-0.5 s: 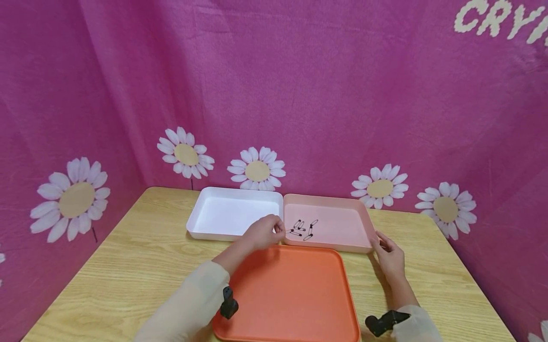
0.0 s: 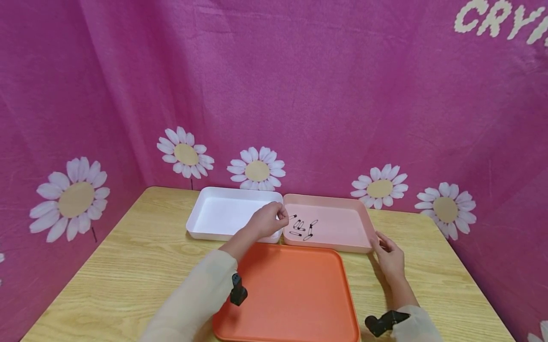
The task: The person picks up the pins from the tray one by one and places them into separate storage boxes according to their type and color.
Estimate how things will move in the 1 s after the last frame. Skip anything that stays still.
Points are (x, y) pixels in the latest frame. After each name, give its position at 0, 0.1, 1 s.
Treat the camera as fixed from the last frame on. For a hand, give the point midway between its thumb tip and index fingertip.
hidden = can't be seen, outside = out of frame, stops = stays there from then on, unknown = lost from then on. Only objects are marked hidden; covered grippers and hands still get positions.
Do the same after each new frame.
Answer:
black safety pin: (293, 218) (294, 214) (302, 204)
left hand: (288, 218) (289, 215) (297, 207)

